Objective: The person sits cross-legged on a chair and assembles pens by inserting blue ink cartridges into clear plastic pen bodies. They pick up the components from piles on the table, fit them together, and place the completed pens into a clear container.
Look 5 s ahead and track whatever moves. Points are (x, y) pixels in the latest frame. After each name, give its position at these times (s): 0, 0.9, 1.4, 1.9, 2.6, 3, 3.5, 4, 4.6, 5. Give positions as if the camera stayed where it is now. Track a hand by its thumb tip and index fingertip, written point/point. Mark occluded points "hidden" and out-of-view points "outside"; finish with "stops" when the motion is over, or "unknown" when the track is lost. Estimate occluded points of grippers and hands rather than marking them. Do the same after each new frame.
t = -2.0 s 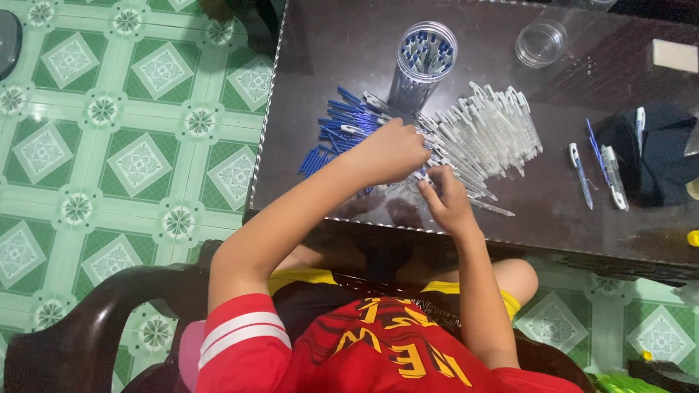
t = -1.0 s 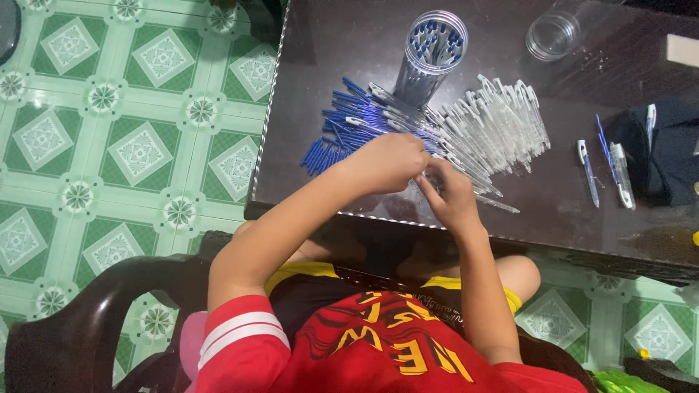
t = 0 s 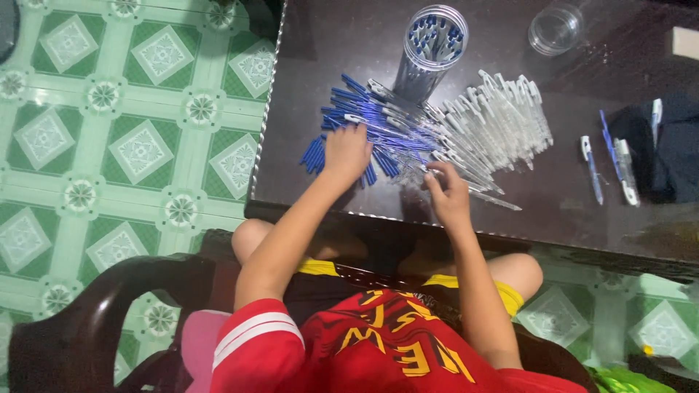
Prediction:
clear pen body with white clip: (427, 170) (430, 172) (420, 183) (420, 186) (412, 189) (415, 191) (408, 194) (407, 193) (403, 193) (403, 189)
left hand: (371, 144)/(364, 131) (372, 176)/(366, 174) (374, 161)/(377, 156) (373, 157)/(376, 154) (385, 165)/(380, 172) (386, 170)/(385, 172) (401, 186)/(401, 184) (400, 197)/(411, 158) (394, 179)/(397, 179) (392, 172)/(392, 173)
right hand: (427, 175)/(425, 164) (426, 173)/(427, 165) (413, 184)/(411, 173) (412, 187)/(411, 177) (406, 191)/(403, 181) (408, 193)/(407, 183) (399, 196)/(402, 185) (399, 191)/(412, 185) (395, 193)/(408, 187) (394, 192)/(406, 183)

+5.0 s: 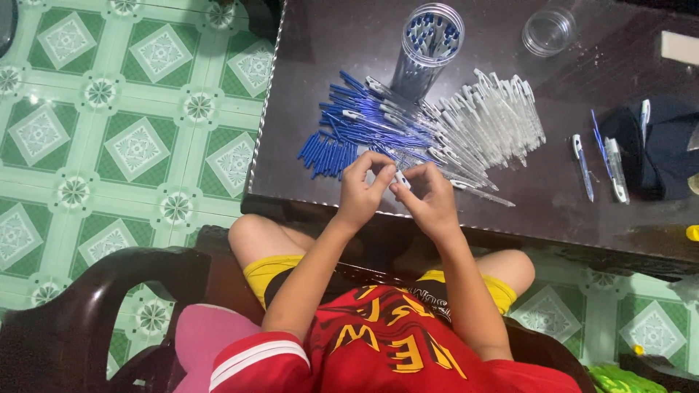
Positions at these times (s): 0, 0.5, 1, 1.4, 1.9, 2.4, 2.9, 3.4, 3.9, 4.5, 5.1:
clear pen body with white clip: hidden hidden hidden hidden hidden (463, 174) (448, 216) (404, 210) (398, 214) (416, 226) (439, 219)
left hand: (393, 164)/(393, 165) (368, 190)/(356, 187) (358, 189)/(348, 187) (359, 188)/(349, 189) (362, 185)/(350, 186) (391, 184)/(388, 183) (384, 184)/(381, 183) (391, 188)/(392, 181) (385, 196)/(392, 191) (383, 176)/(383, 176) (377, 139)/(376, 136)
right hand: (394, 184)/(406, 176) outside (436, 54)/(443, 38) (457, 149)/(462, 142) (451, 153)/(457, 148) (464, 172)/(472, 167) (449, 197)/(449, 190) (401, 195)/(397, 177) (396, 209)/(392, 194) (412, 210)/(413, 196) (440, 206)/(441, 193)

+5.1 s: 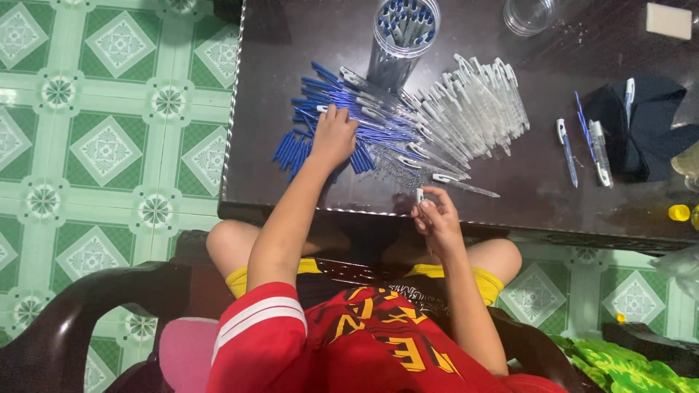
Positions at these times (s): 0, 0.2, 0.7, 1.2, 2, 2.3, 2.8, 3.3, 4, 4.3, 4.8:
clear pen body with white clip: (423, 214) (423, 213) (421, 210) (416, 205) (392, 212) (381, 213) (396, 217) (400, 214) (386, 212) (383, 213) (380, 215)
thin blue ink cartridge: hidden hidden hidden (362, 141) (358, 183) (362, 194) (383, 184) (390, 182) hidden hidden hidden
short blue plastic tube: (332, 170) (332, 170) (332, 170) (332, 170) (332, 170) (335, 169) (338, 167) (341, 174) (348, 187) (348, 190) (350, 195)
left hand: (355, 131)/(354, 128) (357, 131)/(357, 128) (355, 129)/(356, 129) (337, 148)/(347, 146) (329, 167)/(341, 170) (345, 182)/(355, 186) (342, 177)/(334, 180) (336, 184)/(333, 182) (332, 184)/(334, 180) (334, 187)/(336, 184) (338, 190)/(340, 189)
right hand: (422, 201)/(424, 186) (422, 201)/(423, 187) (420, 195)/(421, 182) (414, 191)/(412, 175) (391, 208)/(381, 188) (378, 209)/(368, 191) (391, 202)/(388, 183) (396, 198)/(395, 170) (385, 204)/(374, 181) (382, 205)/(370, 182) (379, 211)/(368, 185)

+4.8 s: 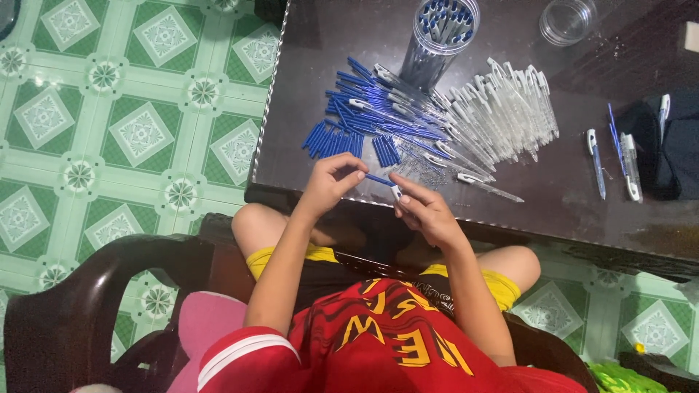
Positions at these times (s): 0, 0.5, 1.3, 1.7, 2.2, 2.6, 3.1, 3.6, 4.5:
clear pen body with white clip: (404, 203) (398, 209) (403, 211) (403, 208) (405, 210) (400, 199) (453, 82) (475, 5) (459, 18)
short blue plastic tube: (378, 179) (380, 188) hidden hidden (395, 184) (388, 176) hidden hidden hidden
left hand: (368, 172)/(369, 172) (376, 180)/(381, 179) (395, 187)/(397, 187) (390, 181)/(399, 182) (389, 189)/(408, 172) (388, 182)/(396, 160) (358, 157)/(354, 156) (354, 162)/(346, 163) (357, 165)/(347, 171)
right hand: (404, 198)/(394, 173) (398, 204)/(388, 201) (406, 217)/(393, 203) (406, 214)/(394, 197) (413, 213)/(397, 196) (403, 204)/(393, 188) (453, 96)/(459, 54) outside (461, 21)/(454, 7)

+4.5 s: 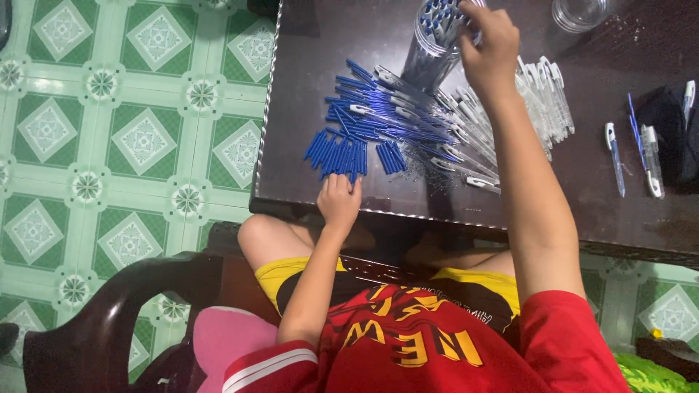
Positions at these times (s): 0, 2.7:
left hand: (360, 178)/(350, 185) outside
right hand: (465, 27)/(457, 12) (506, 167)/(506, 166)

